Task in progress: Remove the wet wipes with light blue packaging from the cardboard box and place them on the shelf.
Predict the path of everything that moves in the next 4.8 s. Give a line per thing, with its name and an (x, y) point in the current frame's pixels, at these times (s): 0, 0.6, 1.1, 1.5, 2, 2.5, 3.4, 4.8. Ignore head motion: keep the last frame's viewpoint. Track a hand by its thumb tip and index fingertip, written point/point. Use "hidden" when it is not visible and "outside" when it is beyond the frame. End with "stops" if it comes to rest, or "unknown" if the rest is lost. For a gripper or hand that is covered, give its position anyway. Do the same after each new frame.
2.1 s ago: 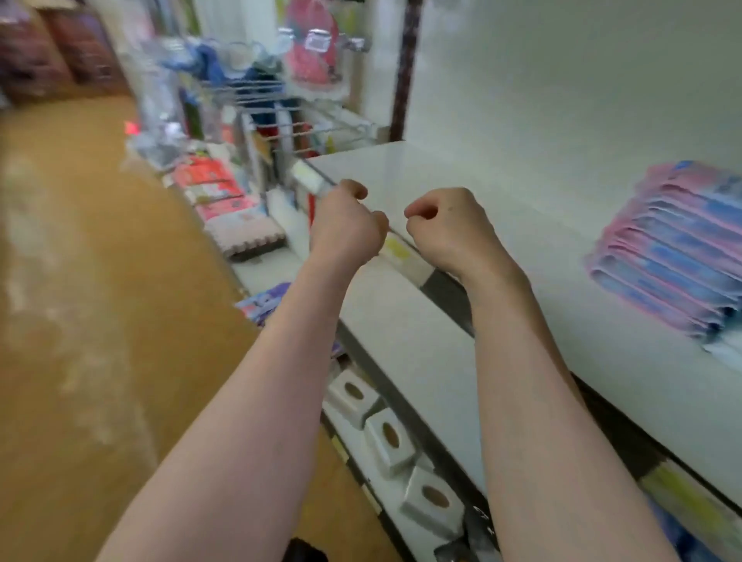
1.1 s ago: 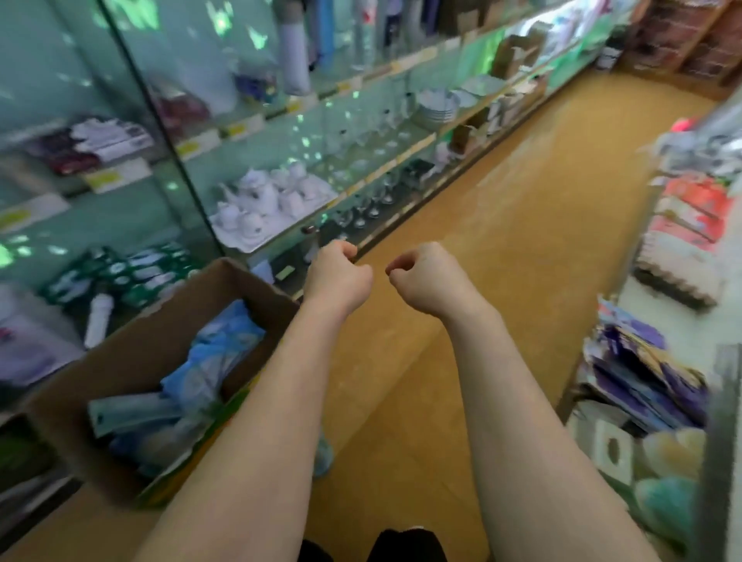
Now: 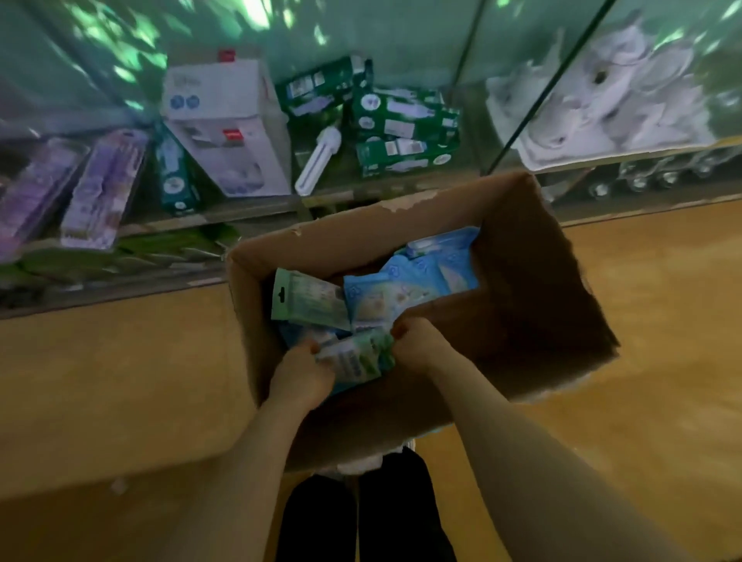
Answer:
light blue and green wet wipes pack: (354, 358) (362, 366) (359, 338) (620, 416) hidden hidden hidden hidden
light blue and green wet wipes pack: (370, 302) (369, 306) (429, 286) outside hidden hidden hidden hidden
left hand: (325, 356)/(323, 337) (345, 369)/(345, 340) (354, 338)/(338, 325) (605, 397)/(568, 373) unknown
right hand: (394, 344)/(394, 335) (373, 327)/(401, 316) (429, 302)/(434, 304) outside/(713, 510) unknown

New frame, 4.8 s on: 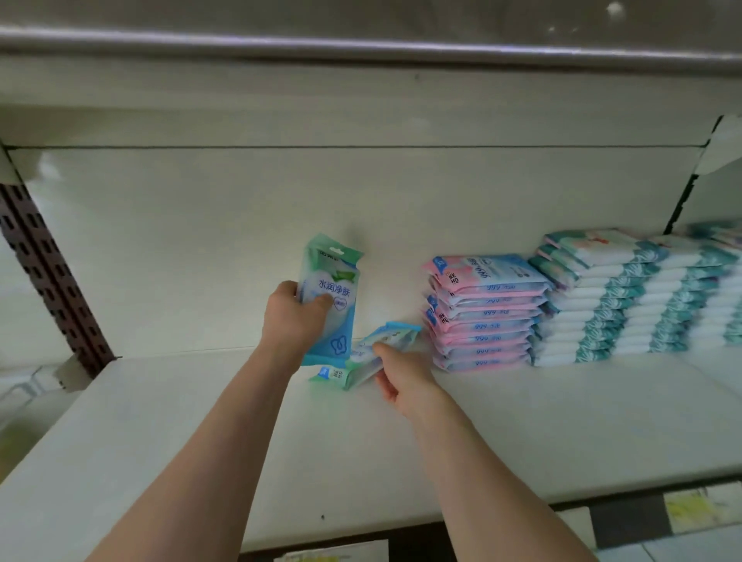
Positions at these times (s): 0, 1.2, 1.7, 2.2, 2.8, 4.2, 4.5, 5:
light blue and green wet wipes pack: (330, 301) (357, 317) (341, 309) (361, 339) (361, 342) (375, 350) (375, 350) hidden
left hand: (324, 290)/(315, 289) (321, 316)/(321, 319) (350, 311)/(353, 310) (318, 352)/(315, 352) (326, 352)/(322, 353) (483, 435)/(486, 404) outside outside
right hand: (372, 348)/(378, 354) (392, 313)/(389, 318) (333, 342)/(350, 303) (388, 349)/(358, 316) (386, 354)/(370, 336) (533, 442)/(516, 424) outside unknown

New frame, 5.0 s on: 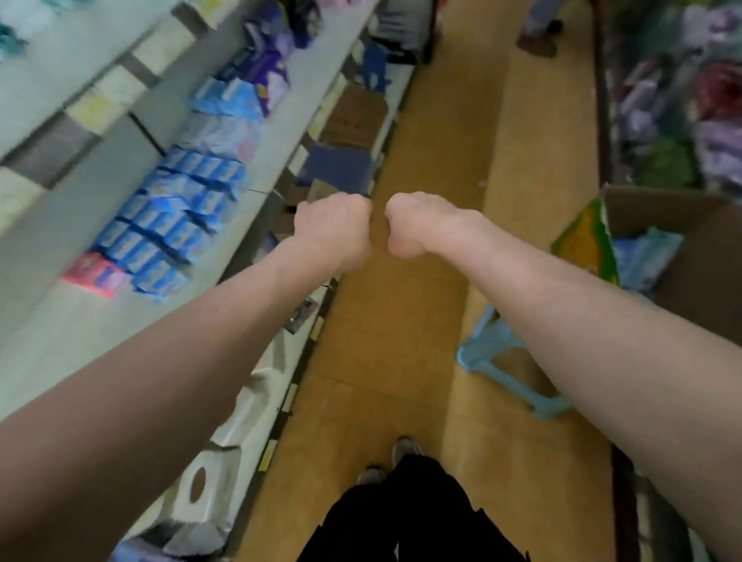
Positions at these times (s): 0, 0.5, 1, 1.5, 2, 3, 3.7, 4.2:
light blue and green wet wipes pack: hidden (614, 250) (614, 250) (614, 250) (618, 244) (605, 267) (639, 247) (709, 215)
pink and blue wet wipes pack: hidden hidden hidden hidden hidden (637, 263) (675, 250) outside
light blue and green wet wipes pack: (652, 257) (652, 257) (652, 257) (652, 257) (653, 251) (605, 293) stops
left hand: (363, 236)/(366, 221) (549, 275)/(553, 258) (702, 283)/(693, 271) (654, 273)/(648, 266) (617, 273)/(613, 240) (628, 254)/(594, 253) (651, 237)/(641, 231) (717, 205)/(705, 193)
right hand: (396, 235)/(391, 233) (599, 285)/(594, 280) outside/(739, 297) (692, 291)/(690, 293) (631, 268)/(662, 263) (643, 272)/(625, 284) (678, 253)/(672, 251) outside

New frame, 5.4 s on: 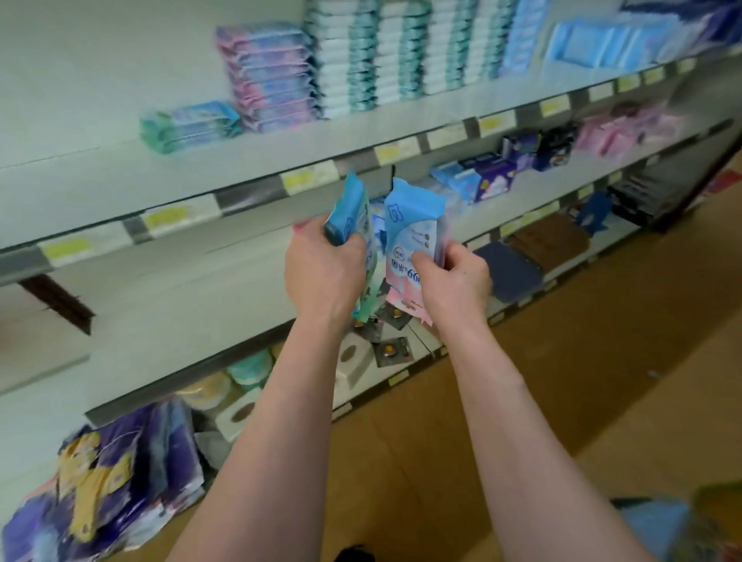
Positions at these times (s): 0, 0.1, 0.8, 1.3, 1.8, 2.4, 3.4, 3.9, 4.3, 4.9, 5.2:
light blue and green wet wipes pack: (355, 241) (316, 227) (213, 71) (156, 22) outside outside (135, 65) (167, 74) (174, 80) stops
pink and blue wet wipes pack: (414, 247) (382, 237) (288, 105) (288, 44) (264, 17) (280, 24) (268, 22) stops
left hand: (351, 232)/(348, 236) (317, 224)/(315, 227) (213, 76)/(209, 88) (140, 36)/(133, 36) (145, 15)/(144, 18) outside (133, 101)/(149, 101) (140, 107)/(141, 94) (158, 99)/(139, 89) (172, 111)/(163, 97) (156, 91)/(139, 101)
right hand: (419, 252)/(416, 258) (383, 239)/(383, 249) (282, 83)/(295, 107) (290, 36)/(293, 31) (268, 2)/(274, 10) (283, 7)/outside (169, 65)/(178, 82) (205, 94)/(202, 95) (219, 100)/(231, 117) (221, 90)/(205, 86) (226, 94)/(207, 90)

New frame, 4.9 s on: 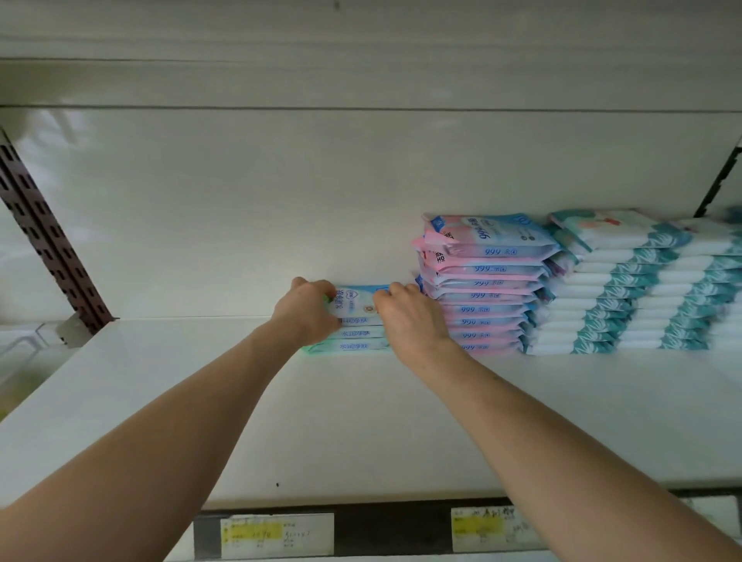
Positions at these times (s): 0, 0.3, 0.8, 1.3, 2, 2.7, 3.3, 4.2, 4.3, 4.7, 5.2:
light blue and green wet wipes pack: (357, 305) (353, 305) (350, 305) (357, 308) (376, 315) stops
left hand: (336, 313)/(334, 289) (329, 291)/(309, 288) (314, 314)/(311, 328) (339, 306)/(346, 294) (448, 419)/(450, 391) outside unknown
right hand: (402, 307)/(385, 294) (406, 311)/(385, 297) (398, 306)/(383, 298) (388, 315)/(369, 305) (503, 428)/(484, 408) unknown

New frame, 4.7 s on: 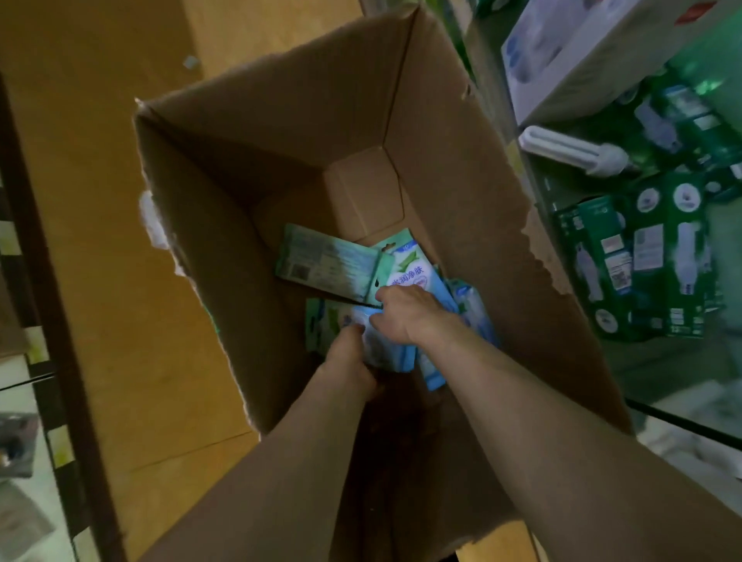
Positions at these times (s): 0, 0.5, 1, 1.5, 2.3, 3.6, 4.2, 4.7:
light blue and green wet wipes pack: (361, 335) (329, 317) (328, 299) (204, 501) hidden hidden hidden hidden
light blue and green wet wipes pack: (334, 264) (314, 259) (361, 278) hidden hidden hidden hidden hidden
left hand: (370, 327)/(375, 340) (347, 305)/(345, 314) (355, 314)/(341, 298) (250, 524)/(209, 504) unknown
right hand: (377, 314)/(380, 302) (347, 270)/(341, 233) (382, 297)/(381, 281) (404, 494)/(386, 437) unknown

